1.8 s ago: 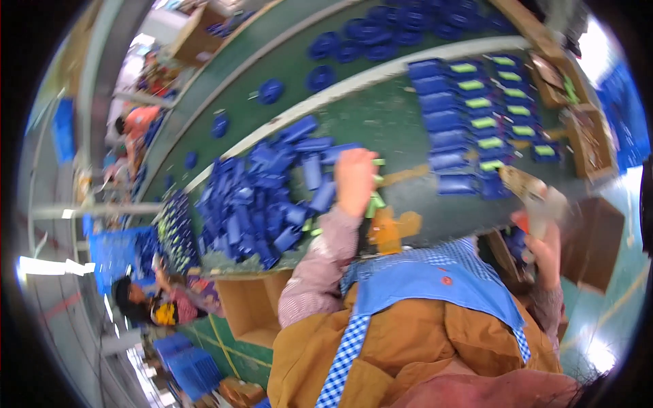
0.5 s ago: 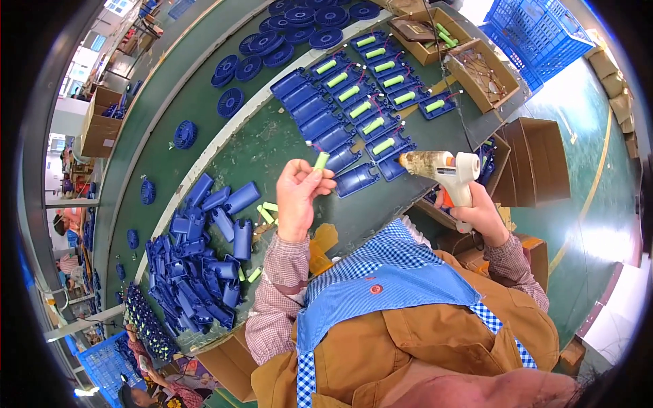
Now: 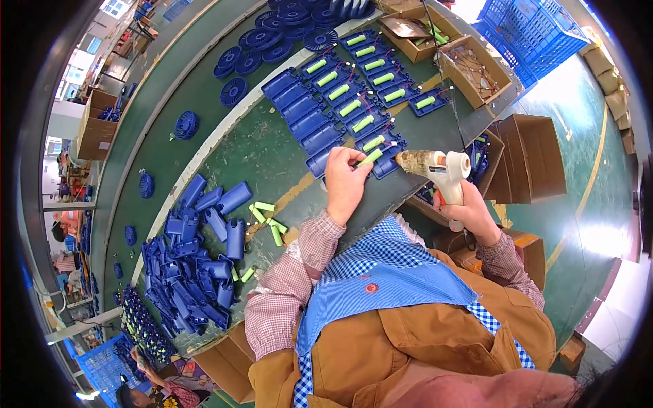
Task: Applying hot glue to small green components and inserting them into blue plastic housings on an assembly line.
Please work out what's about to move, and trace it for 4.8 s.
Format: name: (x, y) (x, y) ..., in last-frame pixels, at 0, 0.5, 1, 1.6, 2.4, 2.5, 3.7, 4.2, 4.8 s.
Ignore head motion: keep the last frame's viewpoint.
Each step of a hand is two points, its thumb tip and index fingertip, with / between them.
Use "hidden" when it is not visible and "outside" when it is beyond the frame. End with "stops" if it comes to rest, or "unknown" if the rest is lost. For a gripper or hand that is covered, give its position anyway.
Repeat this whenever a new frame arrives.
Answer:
white hot glue gun: (441, 167) (445, 171) (448, 171) (442, 173) (425, 156) (418, 151) (307, 63) (311, 64) (315, 63)
green battery with wire: (370, 158) (388, 159) stops
green battery with wire: (264, 206) (264, 206) (264, 206) (259, 202) (251, 195) (240, 196) (251, 98) (265, 86) (277, 85)
left hand: (370, 167)/(362, 160) (384, 167)/(380, 160) (385, 167)/(381, 158) (279, 179)/(274, 173) (255, 200)/(250, 191) (248, 201)/(242, 191) (257, 102)/(257, 102) (273, 91)/(268, 91) (286, 91)/(280, 88)
right hand: (445, 211)/(437, 195) (448, 215)/(439, 199) (449, 215)/(442, 200) (448, 217)/(435, 197) (437, 203)/(416, 176) (433, 197)/(412, 170) (321, 91)/(311, 86) (321, 94)/(315, 87) (325, 96)/(317, 86)

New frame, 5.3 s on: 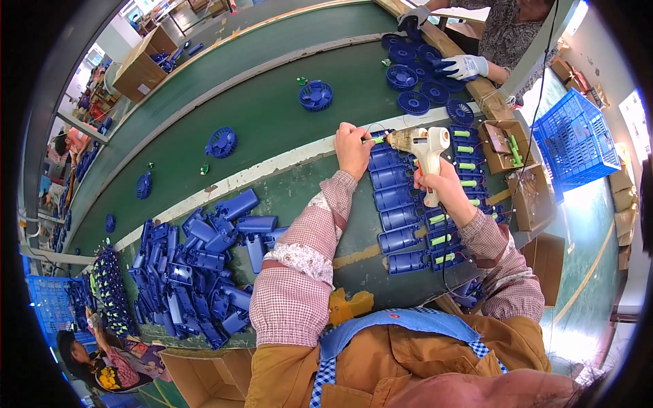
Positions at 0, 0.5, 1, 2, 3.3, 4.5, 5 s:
white hot glue gun: (424, 143) (417, 144) (429, 147) (417, 161) (428, 160) (436, 168) (435, 171)
green battery with wire: (309, 265) (309, 265) (312, 268) (326, 206) (383, 158) stops
left hand: (372, 145)/(367, 141) (329, 157)/(325, 148) (305, 261)/(315, 254) (325, 209)/(324, 204) (379, 160)/(375, 157) (326, 279)/(332, 275) (321, 281)/(322, 273)
right hand: (422, 180)/(417, 165) (417, 184)/(410, 169) (429, 185)/(419, 168) (420, 200)/(413, 186) (427, 200)/(421, 183) (433, 207)/(425, 191) (435, 211)/(423, 192)

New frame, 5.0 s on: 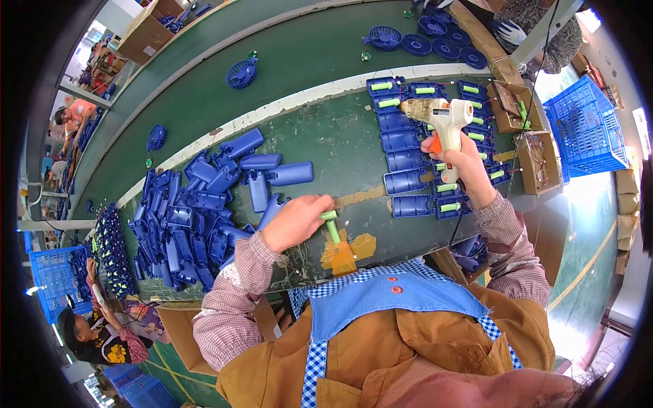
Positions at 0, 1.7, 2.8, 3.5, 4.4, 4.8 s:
white hot glue gun: (444, 115) (447, 128) (439, 131) (449, 139) (449, 152) (454, 157)
green battery with wire: (329, 215) (397, 120) stops
green battery with wire: (334, 232) (334, 232) (334, 232) (352, 157) (397, 134) (403, 138)
left hand: (324, 220)/(325, 211) (392, 124)/(388, 120) (356, 216)/(368, 213) (351, 167)/(347, 157) (390, 141)/(388, 132) (395, 144)/(394, 140)
right hand: (443, 153)/(432, 136) (442, 168)/(436, 152) (436, 170)/(429, 154) (446, 182)/(439, 163) (445, 191)/(442, 175) (447, 197)/(443, 178)

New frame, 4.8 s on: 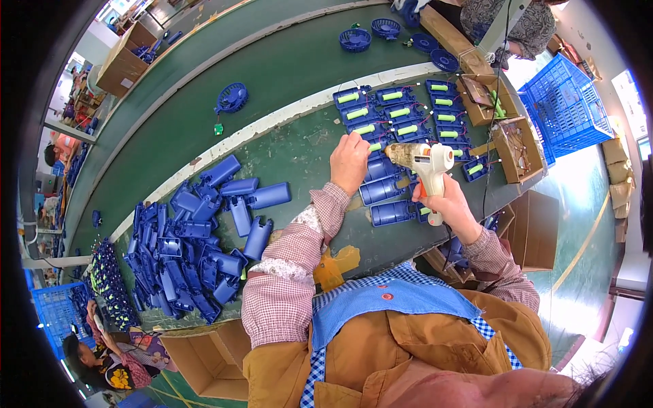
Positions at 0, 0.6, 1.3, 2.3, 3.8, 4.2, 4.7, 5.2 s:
white hot glue gun: (426, 159) (424, 156) (427, 155) (428, 156) (420, 178) (422, 179) (434, 183) (443, 187)
green battery with wire: hidden hidden hidden (284, 221) (333, 183) (360, 166) (378, 167) (380, 168)
blue plastic housing: (258, 238) (258, 238) (258, 238) (287, 209) (297, 221) stops
left hand: (367, 154)/(366, 150) (368, 152)/(366, 150) (248, 202)/(247, 195) (279, 222)/(266, 198) (331, 190)/(329, 185) (358, 172)/(354, 168) (373, 174)/(368, 167) (374, 171)/(370, 165)
right hand: (424, 200)/(418, 181) (421, 198)/(419, 183) (428, 197)/(418, 178) (429, 197)/(418, 175) (420, 219)/(415, 203) (421, 219)/(420, 205) (431, 224)/(424, 205) (439, 232)/(431, 206)

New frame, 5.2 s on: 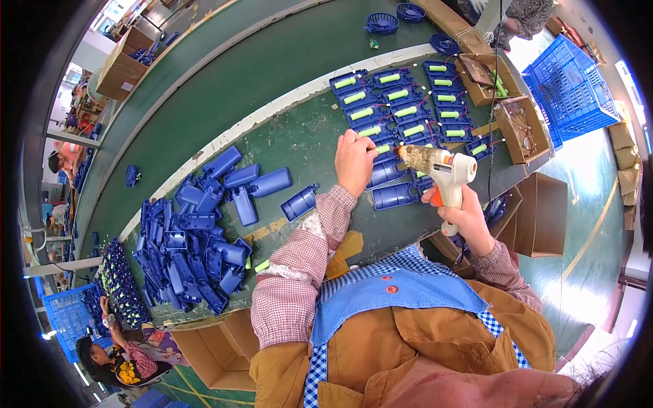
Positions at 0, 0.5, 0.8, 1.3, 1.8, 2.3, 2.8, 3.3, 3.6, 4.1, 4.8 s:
white hot glue gun: (445, 167) (422, 149) (376, 167) (341, 181) (331, 176) (337, 171) (337, 188) (328, 194) (338, 199) (343, 204) (388, 215)
translucent glue stick: hidden hidden hidden hidden hidden hidden hidden (456, 281) (482, 247) (471, 194) (486, 236)
left hand: (375, 154)/(371, 148) (391, 191)/(390, 175) (388, 199)/(388, 179) (356, 200)/(361, 192) (349, 198)/(349, 200) (350, 189)/(351, 193) (349, 210)/(353, 203) (342, 220)/(344, 206) (351, 227)/(352, 212) (357, 229)/(356, 212) (394, 243)/(393, 233)
right hand: (442, 213)/(433, 187) (425, 206)/(409, 167) (384, 214)/(373, 186) outside unknown

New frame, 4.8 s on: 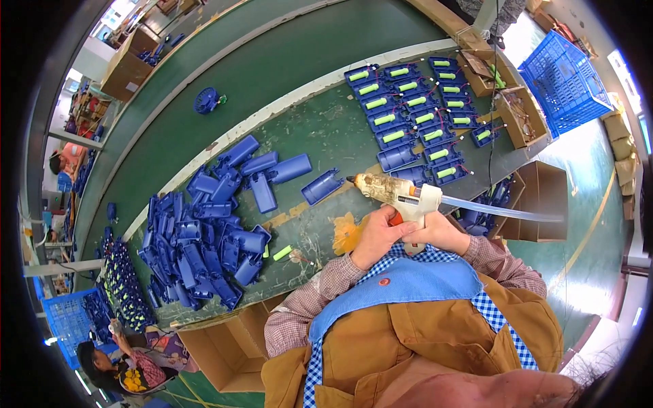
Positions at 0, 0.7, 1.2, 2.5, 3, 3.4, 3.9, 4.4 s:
white hot glue gun: (406, 197) (445, 160) (441, 154) (449, 160) (452, 158) (450, 157) (448, 157) (440, 154)
translucent glue stick: (500, 211) (528, 196) (527, 187) (529, 186) (531, 177) (531, 178) (530, 177) (523, 171)
green battery with wire: (282, 253) (282, 253) (282, 253) (287, 250) (288, 240) (309, 221) (321, 217) (328, 221)
left hand: (414, 224)/(411, 215) (404, 216)/(405, 208) (402, 214)/(404, 207) (286, 256)/(284, 245) (289, 243)/(284, 240) (303, 231)/(307, 225) (319, 227)/(315, 225) (325, 224)/(320, 231)
right hand: (406, 239)/(396, 211) (439, 189)/(433, 176) (435, 182)/(431, 178) (445, 187)/(436, 176) (447, 187)/(441, 169) (445, 191)/(439, 174) (443, 192)/(438, 177) (437, 191)/(431, 173)

